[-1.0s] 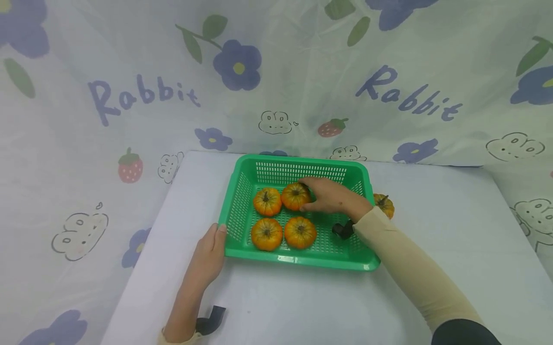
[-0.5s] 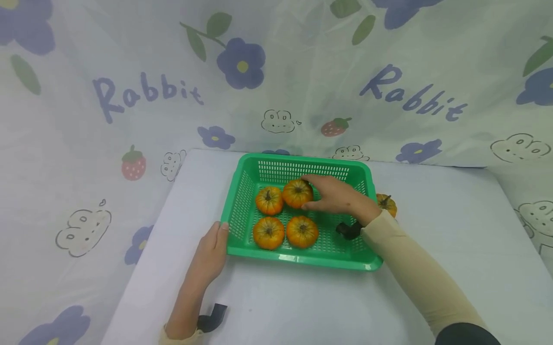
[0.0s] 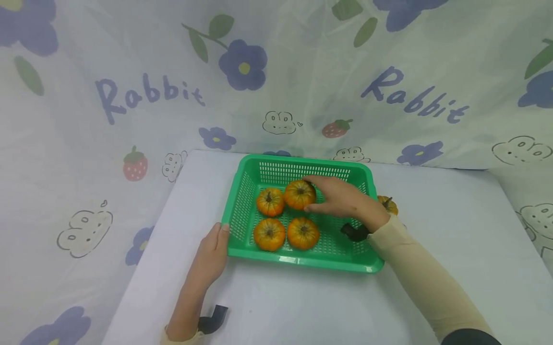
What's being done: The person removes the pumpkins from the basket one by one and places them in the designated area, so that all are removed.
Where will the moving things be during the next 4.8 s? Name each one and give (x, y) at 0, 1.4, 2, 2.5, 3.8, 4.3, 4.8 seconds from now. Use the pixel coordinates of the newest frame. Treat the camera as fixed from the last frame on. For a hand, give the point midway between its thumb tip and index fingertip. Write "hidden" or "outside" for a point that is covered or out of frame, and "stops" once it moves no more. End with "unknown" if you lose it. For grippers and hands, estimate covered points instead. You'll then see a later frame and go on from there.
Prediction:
small orange pumpkin: (299, 195) (336, 206) (359, 208) (391, 205) (421, 206) (416, 206) (414, 208)
right hand: (300, 195) (338, 207) (362, 209) (394, 209) (424, 209) (420, 208) (416, 211)

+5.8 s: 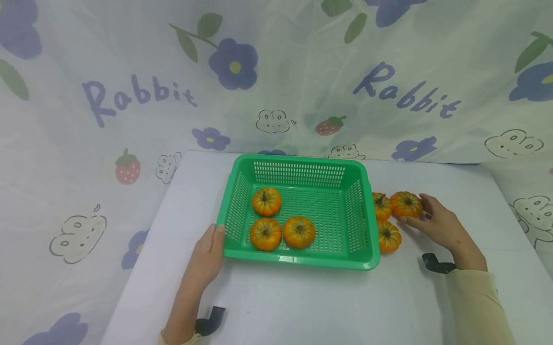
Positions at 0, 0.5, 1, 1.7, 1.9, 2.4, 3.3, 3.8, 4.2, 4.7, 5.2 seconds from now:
right hand: (411, 207) (415, 208) (413, 199) (372, 191) (348, 195) (303, 213) (292, 230) stops

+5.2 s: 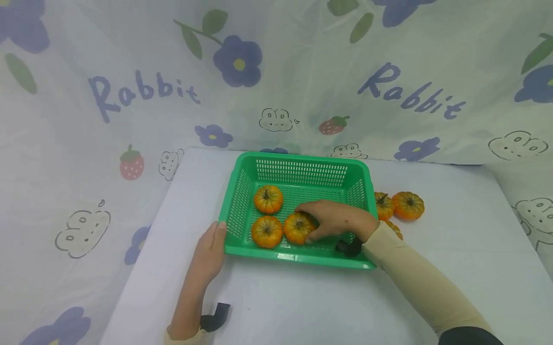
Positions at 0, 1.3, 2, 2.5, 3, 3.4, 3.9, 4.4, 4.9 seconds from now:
small orange pumpkin: (299, 228) (297, 216) (303, 209) (310, 206) (318, 208) (326, 207) (337, 208) (350, 208) (359, 212)
right hand: (295, 228) (293, 215) (301, 209) (309, 207) (316, 209) (325, 207) (337, 208) (349, 208) (360, 212)

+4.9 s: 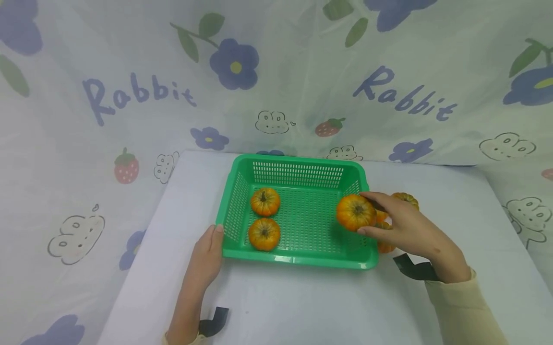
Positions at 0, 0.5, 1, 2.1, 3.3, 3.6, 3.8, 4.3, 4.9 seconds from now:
small orange pumpkin: (356, 213) (366, 215) (383, 217) (409, 222) (421, 230) (417, 234) stops
right hand: (357, 213) (367, 216) (383, 217) (411, 224) (423, 230) (421, 234) (420, 235) stops

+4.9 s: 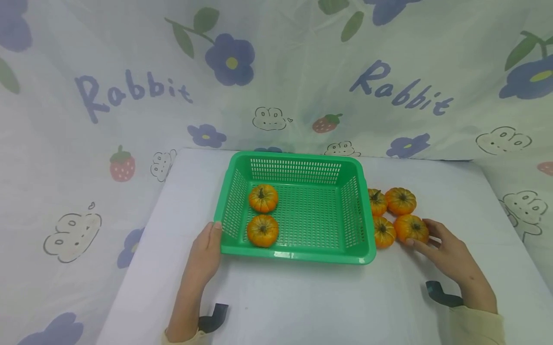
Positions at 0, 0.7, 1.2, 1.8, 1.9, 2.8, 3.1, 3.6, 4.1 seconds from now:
right hand: (415, 232) (414, 231) (415, 232) (412, 222) (406, 218) (338, 203) (310, 208) (273, 220) (265, 226)

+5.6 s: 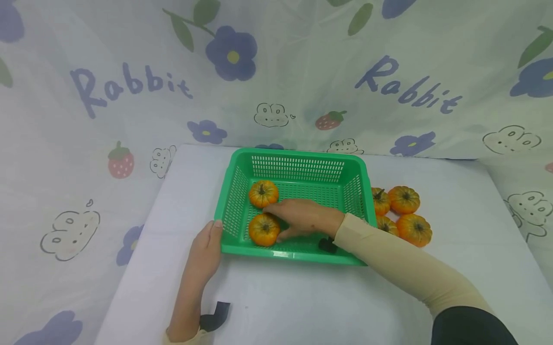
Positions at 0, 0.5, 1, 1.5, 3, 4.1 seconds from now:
small orange pumpkin: (264, 230) (264, 230) (266, 229) (267, 228) (310, 215) (375, 213)
right hand: (264, 229) (264, 229) (265, 228) (266, 227) (314, 215) (382, 216)

